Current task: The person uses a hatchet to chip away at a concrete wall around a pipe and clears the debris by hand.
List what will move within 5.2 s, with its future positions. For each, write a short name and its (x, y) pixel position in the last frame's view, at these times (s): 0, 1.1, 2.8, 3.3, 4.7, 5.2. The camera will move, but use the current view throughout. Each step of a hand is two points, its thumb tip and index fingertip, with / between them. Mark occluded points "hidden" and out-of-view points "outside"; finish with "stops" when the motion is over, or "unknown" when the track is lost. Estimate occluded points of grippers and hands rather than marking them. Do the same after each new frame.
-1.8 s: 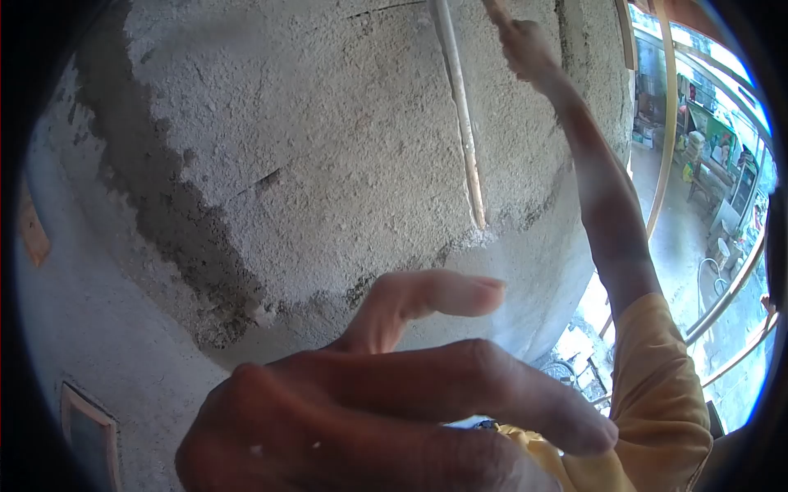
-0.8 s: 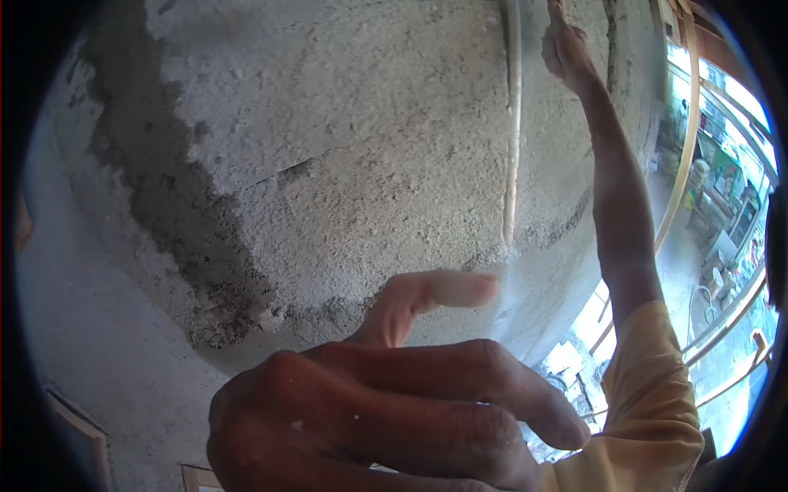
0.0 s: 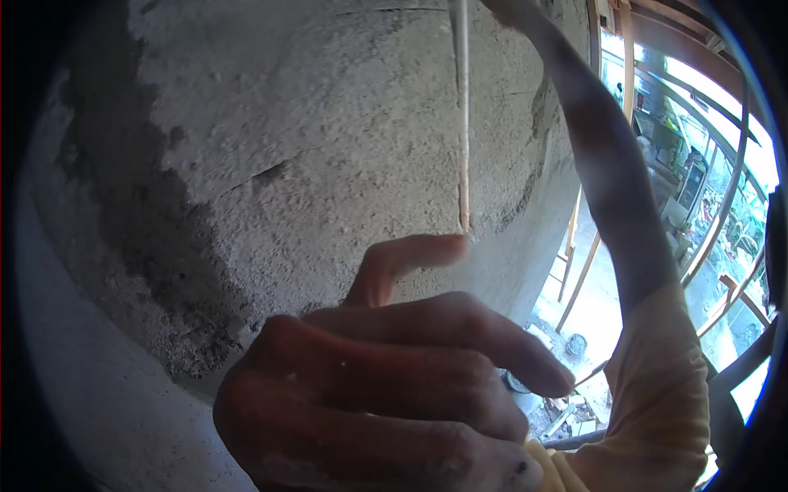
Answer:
wooden-handled hatchet: hidden hidden (514, 354) (502, 312) (502, 300) (530, 317)

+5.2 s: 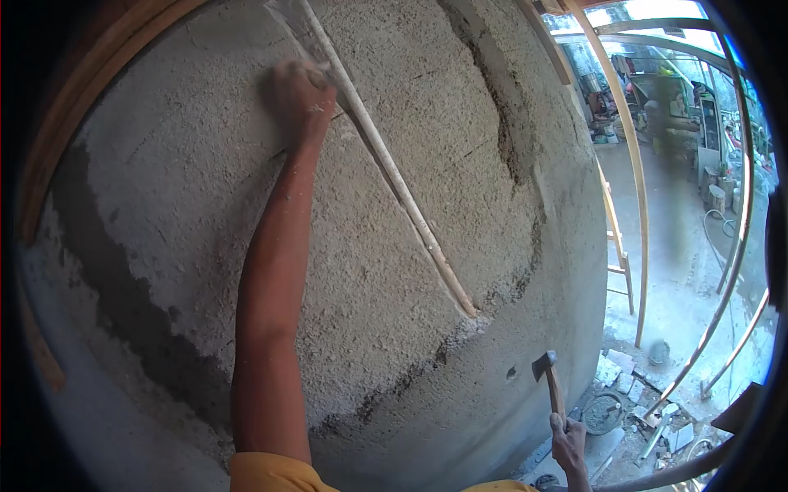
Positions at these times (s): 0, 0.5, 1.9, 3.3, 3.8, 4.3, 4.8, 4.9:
wooden-handled hatchet: (554, 390) (561, 382) (563, 379) (554, 396) (484, 356) (513, 364) (410, 210) (386, 186)
left hand: (317, 76)/(311, 69) (351, 120)/(337, 97) (354, 87)/(338, 84) (353, 132)/(334, 106) (370, 150)/(353, 146) (296, 97)/(267, 92) (410, 368)/(408, 360) (429, 423)/(430, 417)
right hand: (557, 418)/(558, 436) (563, 409)/(565, 428) (567, 409)/(568, 427) (558, 421)/(561, 436) (495, 387)/(502, 403) (522, 393)/(522, 410) (418, 253)/(435, 269) (394, 233)/(412, 246)

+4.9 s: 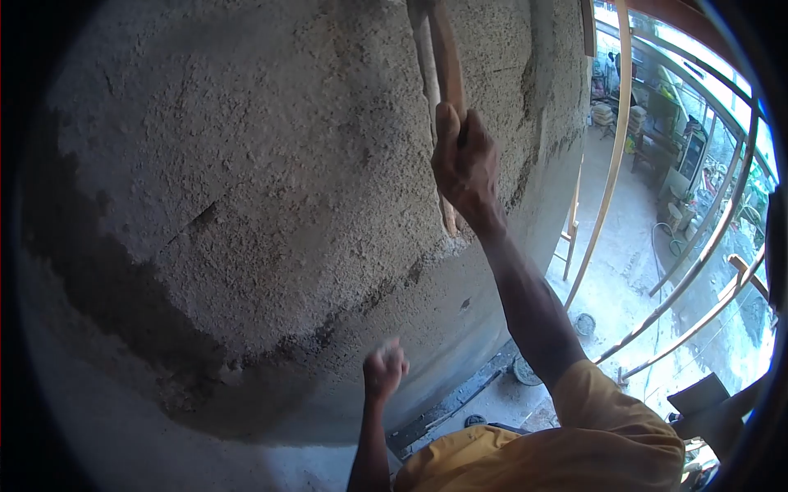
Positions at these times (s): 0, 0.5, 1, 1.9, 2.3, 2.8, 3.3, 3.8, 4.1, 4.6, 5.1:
wooden-handled hatchet: (447, 59) (424, 53) (421, 55) (457, 67) (458, 60) (454, 58) outside outside outside (536, 4) outside
left hand: (399, 350)/(396, 343) (376, 464)/(379, 465) (364, 455)/(365, 455) (377, 450)/(380, 451) (377, 451)/(380, 452) (377, 450)/(380, 451) (365, 414)/(369, 415) (374, 441)/(366, 428) (341, 381)/(346, 386) (436, 133)/(410, 165) (615, 406)/(619, 389)
right hand: (443, 112)/(450, 136) (418, 99)/(435, 121) (418, 103)/(435, 127) (455, 102)/(456, 113) (429, 106)/(451, 93) (444, 113)/(476, 87) (445, 30)/outside outside outside (555, 43)/(552, 44) outside

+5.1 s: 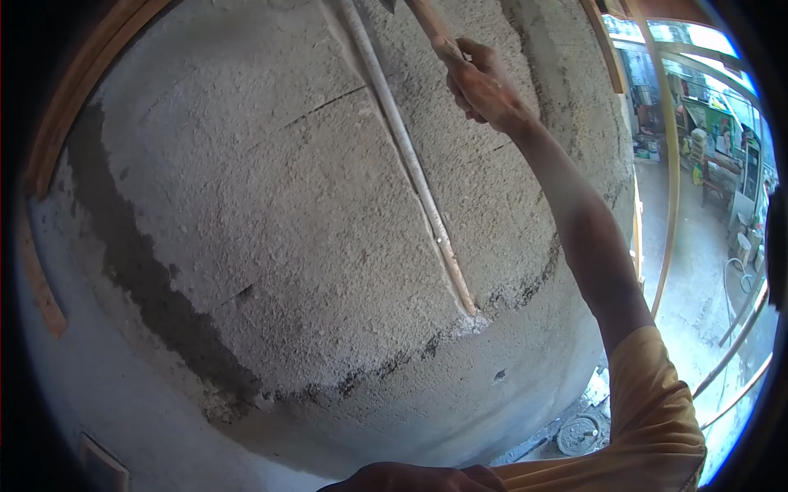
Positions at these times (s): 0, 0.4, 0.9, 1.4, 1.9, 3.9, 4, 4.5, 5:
wooden-handled hatchet: (430, 22) (417, 12) (401, 1) hidden hidden hidden hidden hidden outside
left hand: outside (368, 478)/(382, 459) (390, 294)/(422, 226) (377, 70)/(345, 48) (379, 69)/(349, 61) (158, 152)/(154, 144) (167, 155)/(161, 155) (184, 157)/(175, 143) (161, 187)/(161, 181)
right hand: (437, 44)/(444, 66) (410, 62)/(427, 79) (402, 7)/(416, 41) outside/(401, 20) outside/(410, 9) outside outside outside outside/(402, 16)

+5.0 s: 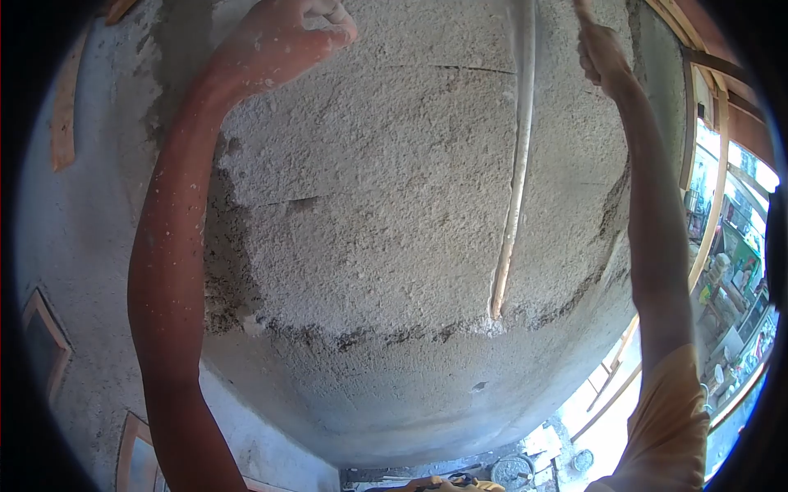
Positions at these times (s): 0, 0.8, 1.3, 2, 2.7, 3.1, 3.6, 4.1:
wooden-handled hatchet: (581, 10) (585, 35) (569, 42) (530, 41) (512, 7) (506, 39) (534, 27) (521, 47)
left hand: (349, 30)/(335, 29) (328, 31)/(301, 20) (296, 36)/(283, 33) (266, 80)/(263, 73) (237, 95)/(223, 67) (240, 101)/(229, 72) stops
right hand: (580, 11)/(589, 44) (591, 51)/(595, 90) (588, 65)/(597, 100) (529, 75)/(533, 89) (492, 58)/(515, 77) (503, 70)/(522, 83) (504, 85)/(523, 90) (493, 100)/(509, 113)

